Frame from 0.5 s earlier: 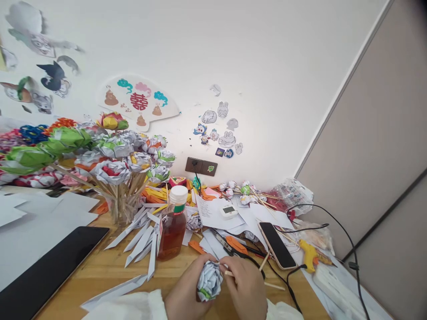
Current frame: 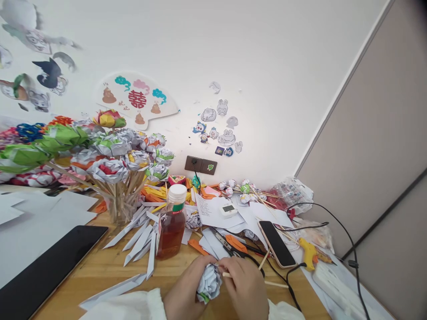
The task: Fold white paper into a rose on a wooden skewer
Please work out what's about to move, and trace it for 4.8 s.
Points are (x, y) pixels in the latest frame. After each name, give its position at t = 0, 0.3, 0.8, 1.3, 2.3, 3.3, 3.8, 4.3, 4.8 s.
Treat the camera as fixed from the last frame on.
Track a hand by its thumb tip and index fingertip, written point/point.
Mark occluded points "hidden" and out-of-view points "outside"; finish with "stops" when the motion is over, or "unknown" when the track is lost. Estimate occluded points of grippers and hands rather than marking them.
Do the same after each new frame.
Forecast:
white paper rose with green base: (209, 283) (209, 284) (207, 284) (209, 285) (204, 271) (210, 286) stops
left hand: (202, 295)/(219, 263) (204, 293)/(221, 263) (204, 292)/(219, 261) (201, 296)/(220, 261) (205, 288)/(207, 254) (204, 299)/(221, 268) (203, 297)/(220, 269) (203, 295)/(218, 263) (203, 298)/(218, 261)

